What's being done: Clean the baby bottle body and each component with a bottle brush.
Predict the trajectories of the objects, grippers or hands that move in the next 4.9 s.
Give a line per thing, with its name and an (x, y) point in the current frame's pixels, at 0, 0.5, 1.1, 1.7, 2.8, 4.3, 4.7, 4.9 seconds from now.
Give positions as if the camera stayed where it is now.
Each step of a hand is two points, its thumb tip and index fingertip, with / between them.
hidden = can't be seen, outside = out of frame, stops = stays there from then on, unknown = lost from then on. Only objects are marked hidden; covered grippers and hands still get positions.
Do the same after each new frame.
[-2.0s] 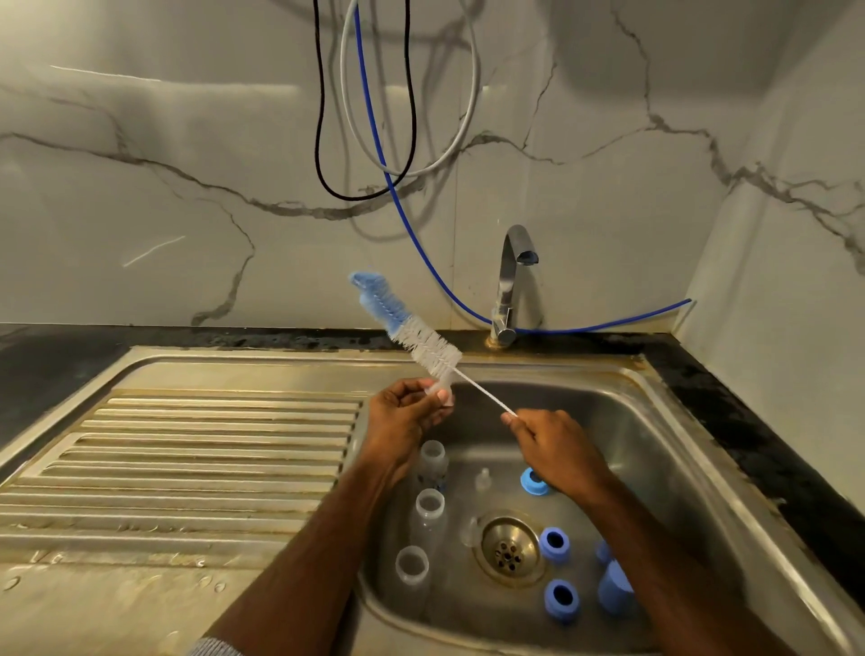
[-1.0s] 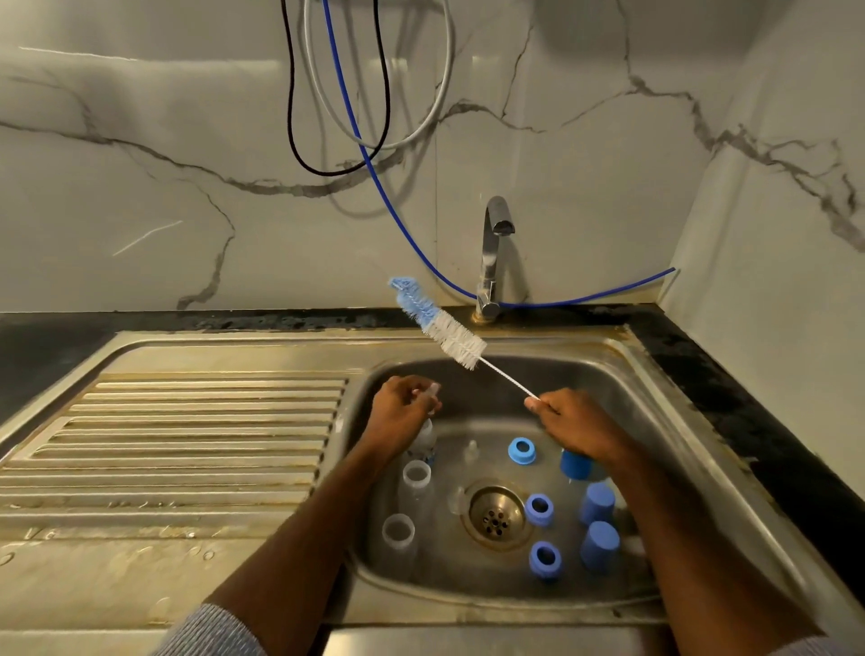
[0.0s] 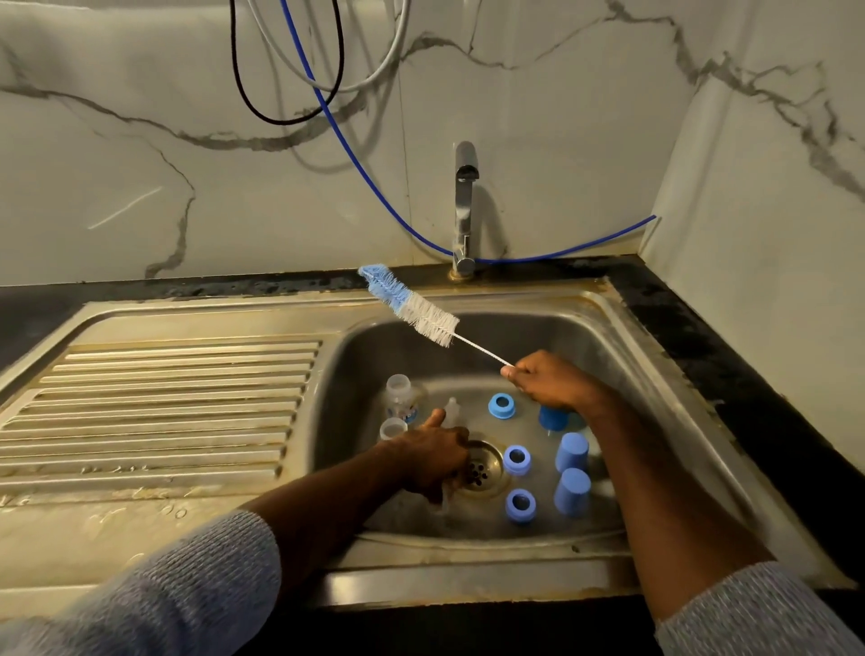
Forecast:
blue and white bottle brush: (437, 325) (440, 317) (437, 301) (428, 325) (400, 337) (389, 325) (388, 302) (401, 285)
periwinkle blue screw ring: (520, 506) (522, 504) (476, 384) (320, 312) (313, 302) (274, 303) (370, 315) (397, 310)
left hand: (438, 495)/(457, 471) (512, 511)/(538, 485) (479, 394)/(475, 366) (328, 322)/(316, 300) (305, 297)/(323, 299) (263, 296)/(283, 299) (347, 297)/(380, 294) (378, 301)/(403, 301)
right hand: (502, 367)/(524, 389) (516, 369)/(507, 380) (512, 353)/(506, 364) (518, 361)/(508, 357) (501, 362)/(494, 374) (467, 367)/(471, 389) (452, 370)/(448, 378) (457, 367)/(444, 360)

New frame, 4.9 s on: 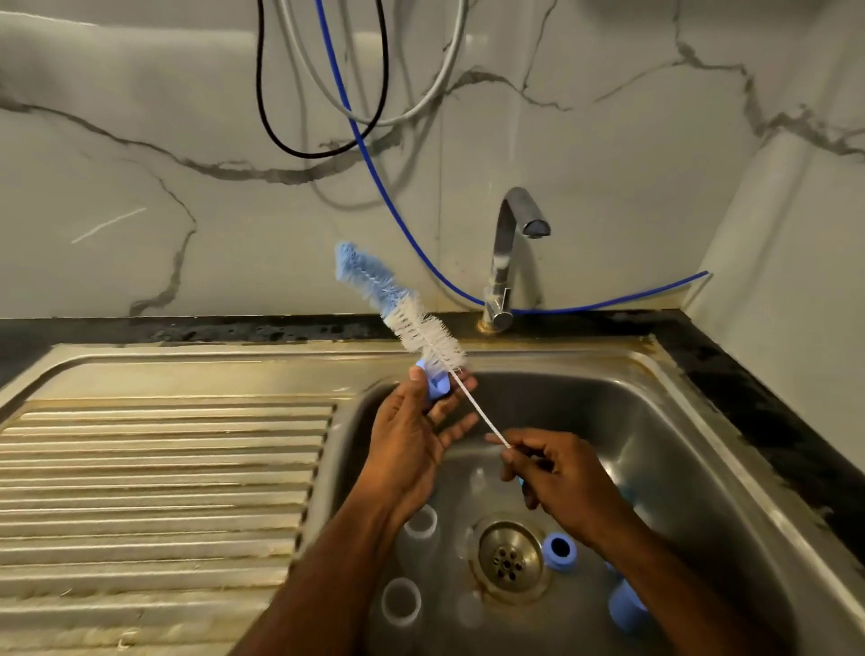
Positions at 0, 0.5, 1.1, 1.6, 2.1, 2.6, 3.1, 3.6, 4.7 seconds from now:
blue and white bottle brush: (438, 348) (435, 370) (441, 351) (436, 360) (438, 375) (419, 370) (431, 355) (443, 349) (510, 391)
periwinkle blue screw ring: (434, 379) (400, 369) (445, 383) (426, 390) (387, 374) (414, 391) (420, 383) (402, 367) (574, 558)
left hand: (415, 370)/(439, 366) (384, 362)/(411, 357) (424, 373)/(449, 370) (438, 400)/(413, 373) (399, 380)/(387, 363) (416, 384)/(416, 371) (411, 376)/(416, 367) (384, 364)/(408, 354) (573, 589)/(584, 540)
right hand: (505, 451)/(489, 442) (516, 451)/(503, 457) (508, 446)/(494, 455) (516, 451)/(502, 457) (524, 451)/(510, 454) (508, 455)/(493, 460) (516, 447)/(499, 454) (514, 449)/(498, 460) (604, 457)/(592, 465)

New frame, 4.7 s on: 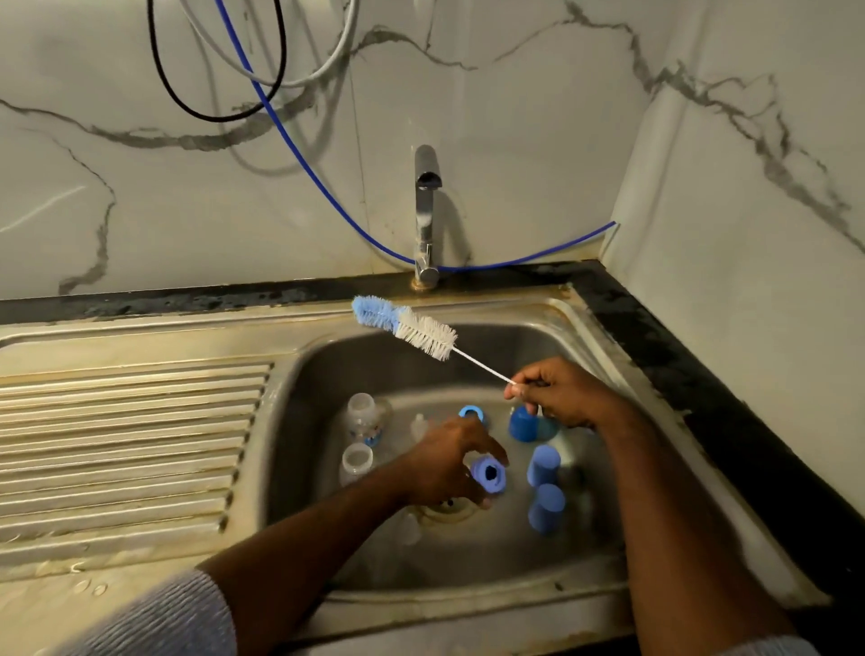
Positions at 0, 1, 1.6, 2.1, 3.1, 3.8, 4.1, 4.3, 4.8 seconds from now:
blue and white bottle brush: (434, 338) (454, 321) (408, 351) (404, 357) (353, 374) (331, 341) (340, 361) (334, 357) (342, 339)
periwinkle blue screw ring: (489, 473) (490, 532) stops
periwinkle blue bottle cap: (546, 507) (551, 505) (288, 338) (283, 332) (262, 336) (228, 320) (251, 327) (232, 327) (246, 315)
left hand: (487, 498)/(499, 459) (556, 520)/(555, 486) (277, 342)/(285, 337) (278, 334)/(274, 323) (247, 332)/(253, 313) (215, 322)/(225, 306) (235, 319)/(232, 297) (204, 317)/(232, 304) (241, 318)/(220, 287)
right hand: (516, 389)/(506, 396) (529, 379)/(521, 384) (493, 392)/(487, 396) (488, 397)/(482, 401) (452, 420)/(459, 414) (442, 387)/(450, 386) (443, 405)/(466, 408) (447, 394)/(462, 396) (441, 396)/(457, 390)

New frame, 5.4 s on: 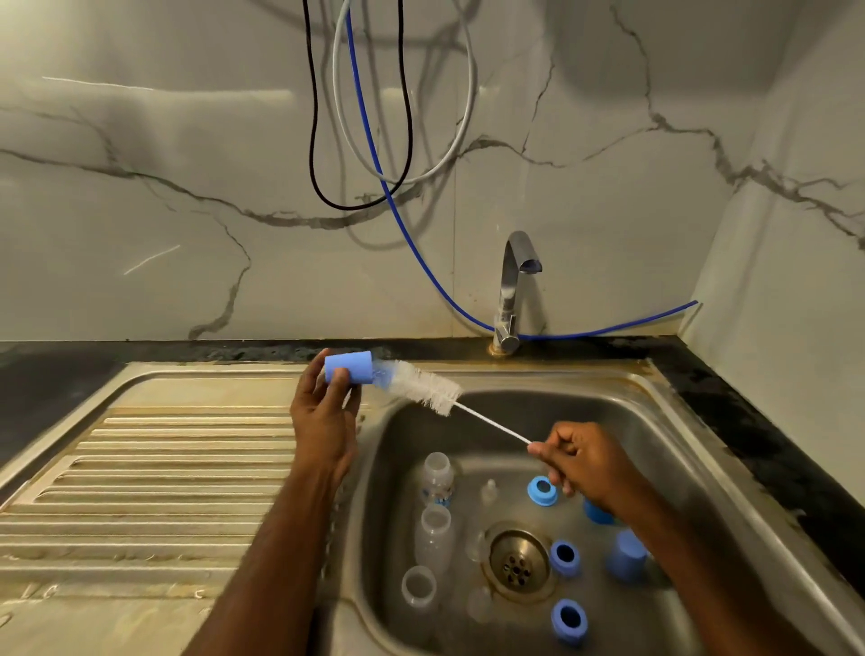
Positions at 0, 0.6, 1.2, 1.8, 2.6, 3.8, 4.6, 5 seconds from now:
blue and white bottle brush: (434, 392) (430, 418) (453, 403) (469, 402) (461, 376) (452, 368) (451, 377) (462, 372)
periwinkle blue bottle cap: (349, 368) (347, 374) (371, 373) (343, 380) (448, 400) (451, 403) (447, 400) (444, 395)
left hand: (343, 373)/(331, 353) (330, 372)/(347, 360) (366, 373)/(353, 344) (336, 371)/(338, 371) (447, 396)/(436, 375) (442, 404)/(451, 394) (444, 403)/(448, 388) (435, 402)/(448, 379)
right hand: (528, 444)/(546, 462) (527, 459)/(535, 502) (539, 430)/(543, 442) (549, 443)/(547, 471) (540, 426)/(542, 448) (523, 426)/(531, 454) (528, 432)/(543, 463) (531, 433)/(548, 469)

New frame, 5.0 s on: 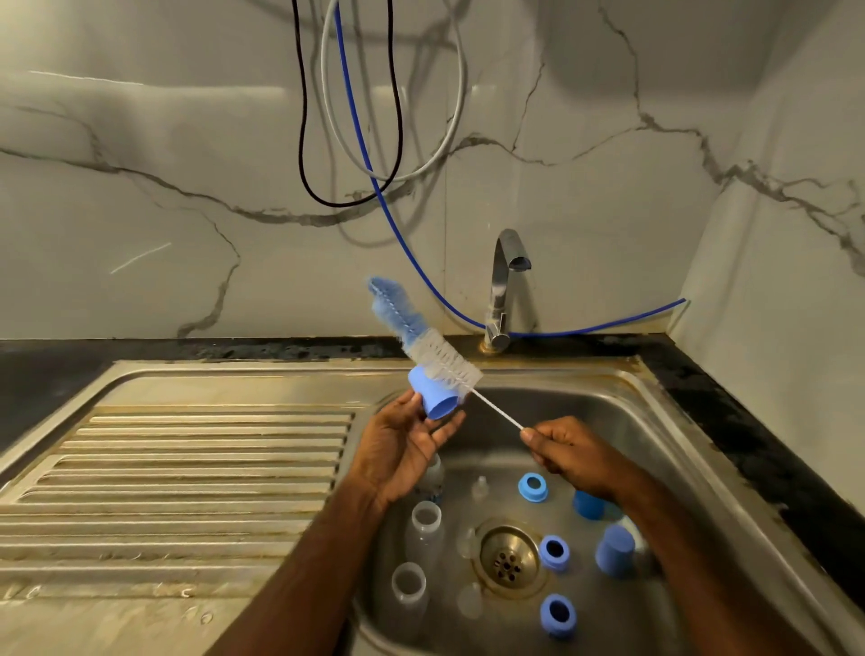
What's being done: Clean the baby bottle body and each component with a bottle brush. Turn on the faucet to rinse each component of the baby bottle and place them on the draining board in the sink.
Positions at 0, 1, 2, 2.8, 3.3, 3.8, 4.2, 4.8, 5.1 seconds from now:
blue and white bottle brush: (453, 369) (529, 386) (514, 399) (466, 366) (424, 343) (402, 337) stops
periwinkle blue bottle cap: (434, 392) (637, 602) (619, 612) stops
left hand: (425, 399)/(438, 377) (616, 614)/(640, 578) (508, 484)/(501, 473) (452, 448)/(453, 443) (401, 419)/(402, 387) (406, 413)/(406, 393) (430, 386)/(419, 372) (507, 329)/(502, 323) (505, 324)/(502, 326)
right hand: (521, 430)/(537, 465) (611, 441)/(605, 461) (604, 465)/(604, 456) (555, 411)/(554, 404) (508, 368)/(507, 359) (504, 362)/(513, 337) (521, 415)/(523, 406) (497, 432)/(501, 430) (490, 436)/(494, 433)

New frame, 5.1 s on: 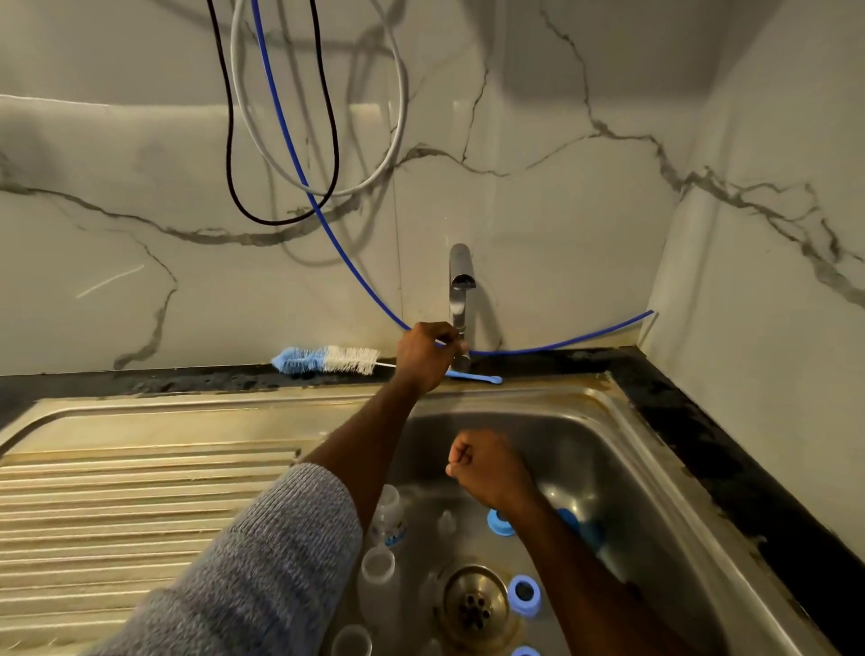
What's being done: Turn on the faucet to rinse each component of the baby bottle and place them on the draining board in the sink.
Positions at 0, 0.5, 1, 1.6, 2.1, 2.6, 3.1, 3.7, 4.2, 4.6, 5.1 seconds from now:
small clear printed baby bottle: (388, 515) (388, 515) (388, 515) (435, 451) (475, 445) (483, 439) (476, 437) (442, 439) (451, 447) (453, 438) (468, 431)
left hand: (464, 344)/(462, 346) (458, 349)/(456, 346) (376, 442)/(382, 447) (410, 453)/(412, 442) (467, 444)/(461, 417) (470, 422)/(472, 415) (458, 425)/(469, 417) (447, 443)/(436, 430) (455, 462)/(447, 440) (428, 430)/(460, 452) (431, 434)/(452, 460)
right hand: (450, 468)/(453, 464) (454, 472)/(455, 468) (428, 488)/(406, 473) (452, 438)/(451, 437) (502, 431)/(484, 449) (494, 421)/(466, 459) (490, 417)/(475, 443) (451, 408)/(455, 416) (462, 405)/(460, 418) (463, 406)/(465, 405) (453, 428)/(473, 409)

